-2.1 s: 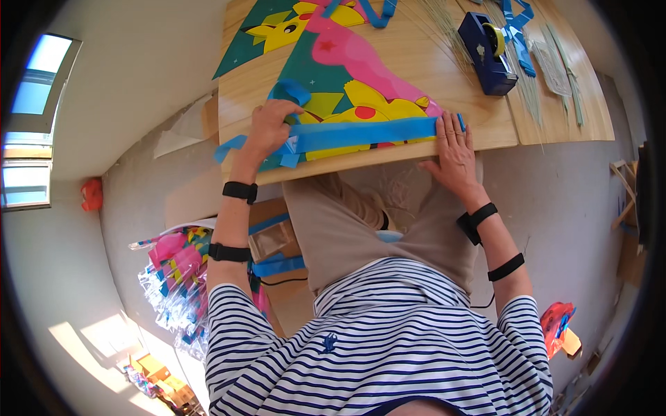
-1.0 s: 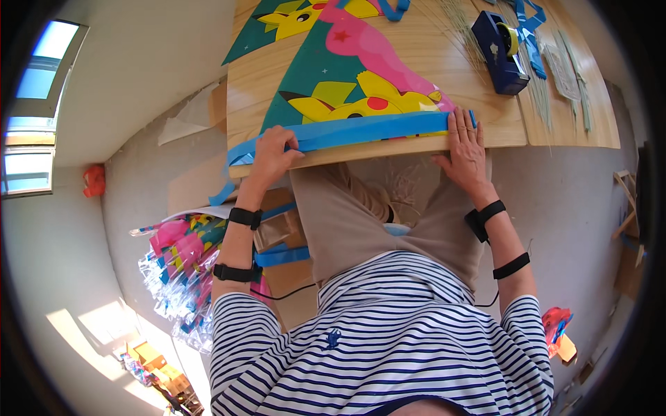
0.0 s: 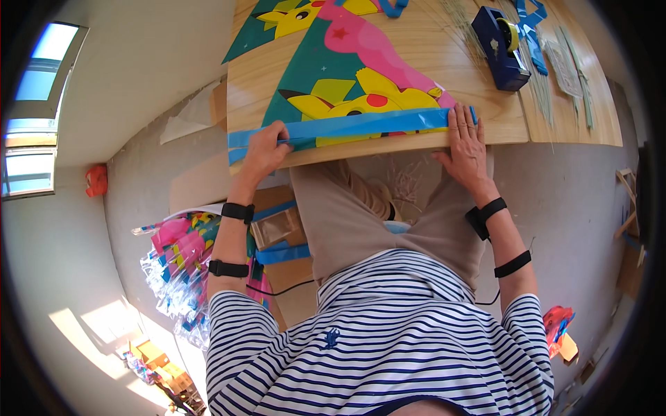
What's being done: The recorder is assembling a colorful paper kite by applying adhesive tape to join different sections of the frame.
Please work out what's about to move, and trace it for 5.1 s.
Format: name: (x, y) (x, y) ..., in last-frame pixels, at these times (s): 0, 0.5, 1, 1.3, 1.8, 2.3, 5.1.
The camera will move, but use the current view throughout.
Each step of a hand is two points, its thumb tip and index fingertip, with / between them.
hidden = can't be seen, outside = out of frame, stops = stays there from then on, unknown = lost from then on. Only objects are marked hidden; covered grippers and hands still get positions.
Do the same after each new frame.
long blue plastic ribbon: (352, 125) (356, 123) (356, 123) (356, 123) (355, 123) (356, 122) (368, 126)
left hand: (290, 149)/(283, 140) (273, 134)/(268, 133) (283, 130)/(277, 123) (282, 131)/(276, 125) (283, 132)/(276, 127) (271, 133)/(263, 130) (330, 132)/(291, 129)

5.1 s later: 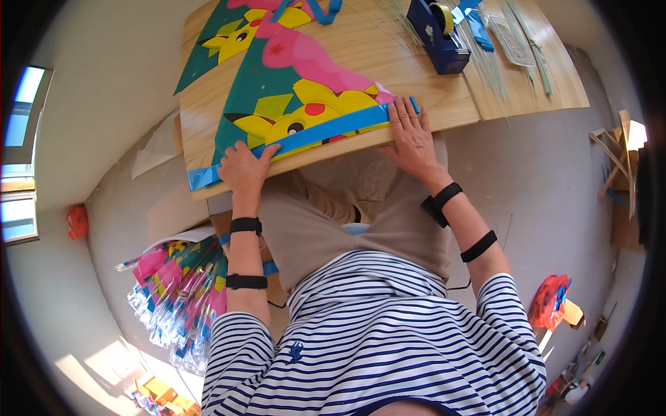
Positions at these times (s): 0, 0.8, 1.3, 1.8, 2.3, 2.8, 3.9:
long blue plastic ribbon: (312, 135) (313, 135) (311, 134) (306, 137) (297, 141) stops
left hand: (278, 147)/(242, 150) (277, 147)/(243, 152) (277, 147)/(243, 152) (275, 148)/(243, 152) (252, 157)/(241, 158) (351, 157)/(346, 133) (288, 174)/(270, 152)
right hand: (383, 148)/(393, 103) (369, 150)/(391, 100) (370, 149)/(392, 101) (375, 147)/(389, 100) (376, 149)/(374, 108) (380, 149)/(373, 109) (385, 149)/(376, 108)

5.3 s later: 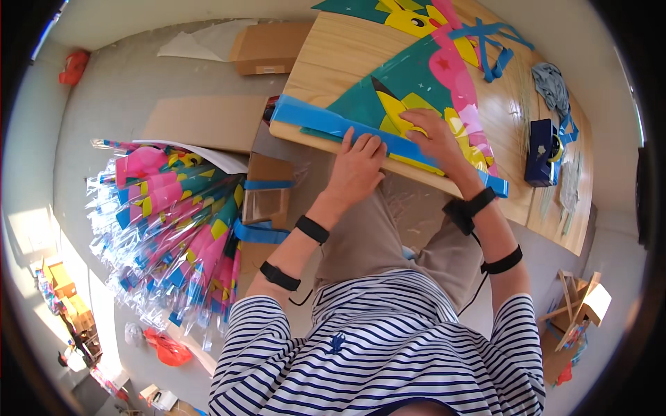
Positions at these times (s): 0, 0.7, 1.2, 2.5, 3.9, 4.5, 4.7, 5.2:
long blue plastic ribbon: (390, 144) (393, 147) (406, 149) (423, 152) (454, 161) (421, 152) (428, 154) (435, 158)
left hand: (379, 176)/(384, 147) (378, 172)/(384, 147) (378, 175)/(379, 159) (372, 168)/(379, 143) stops
right hand: (414, 137)/(409, 119) (341, 125)/(341, 117) (333, 140)/(329, 122) (504, 154)/(496, 125) (400, 175)/(399, 135) (448, 141)/(445, 137) (462, 138)/(459, 134) (484, 158)/(484, 154)

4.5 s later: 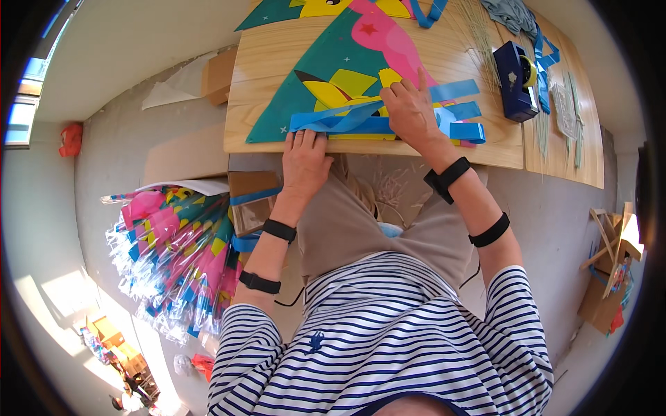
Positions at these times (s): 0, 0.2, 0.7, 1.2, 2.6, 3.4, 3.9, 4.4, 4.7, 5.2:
long blue plastic ribbon: (369, 123) (377, 123) (386, 124) (393, 124) (394, 125) (403, 132) stops
left hand: (330, 160)/(325, 129) (330, 159)/(324, 129) (331, 159)/(324, 130) (332, 159)/(324, 132) (333, 156)/(325, 129) (329, 154)/(324, 128) (305, 144)/(304, 125) (298, 136)/(296, 124) (284, 131)/(279, 123) (302, 123)/(295, 118)
right hand: (393, 102)/(388, 100) (406, 94)/(401, 91) (442, 107)/(439, 103) (458, 133)/(457, 126) (459, 132)/(457, 128) (338, 165)/(334, 129) (342, 170)/(335, 129) stops

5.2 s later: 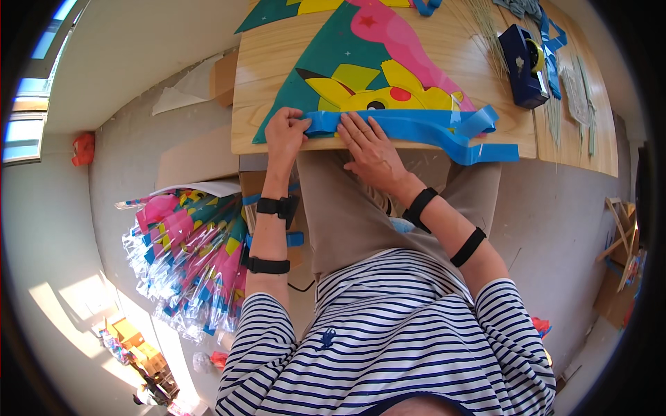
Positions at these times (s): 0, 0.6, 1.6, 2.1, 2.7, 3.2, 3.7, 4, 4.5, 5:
long blue plastic ribbon: (414, 127) (413, 122) (426, 120) (427, 121) (425, 119) (440, 121) (438, 126) (431, 127) stops
left hand: (308, 120)/(301, 116) (308, 125)/(300, 118) (334, 123)/(333, 117) (341, 122)/(336, 114) (337, 122)/(333, 113) (334, 124)/(329, 113) (330, 122)/(326, 114) stops

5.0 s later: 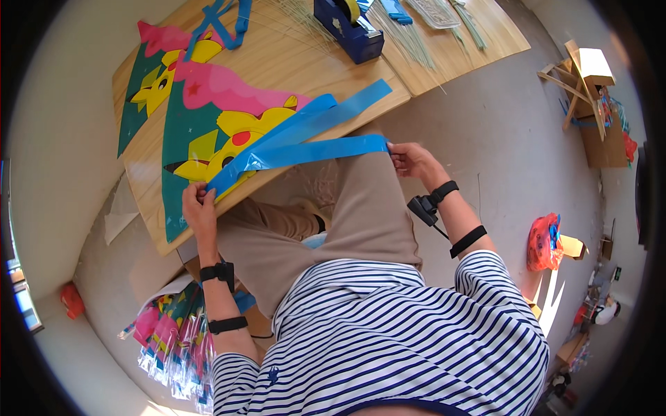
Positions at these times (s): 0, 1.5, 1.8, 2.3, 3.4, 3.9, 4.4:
long blue plastic ribbon: (291, 139) (296, 131) (295, 131) (296, 130) (293, 124) (295, 125) (258, 152)
left hand: (212, 191)/(204, 186) (213, 192)/(205, 187) (213, 193)/(205, 186) (213, 193)/(205, 187) (218, 186)/(209, 186) (235, 170)/(208, 184) (237, 170)/(207, 181)
right hand: (387, 144)/(390, 151) (381, 89)/(386, 84) (379, 90)/(381, 83) (380, 90)/(376, 78) (387, 58)/(385, 50) (390, 57)/(384, 48) (257, 117)/(251, 105)

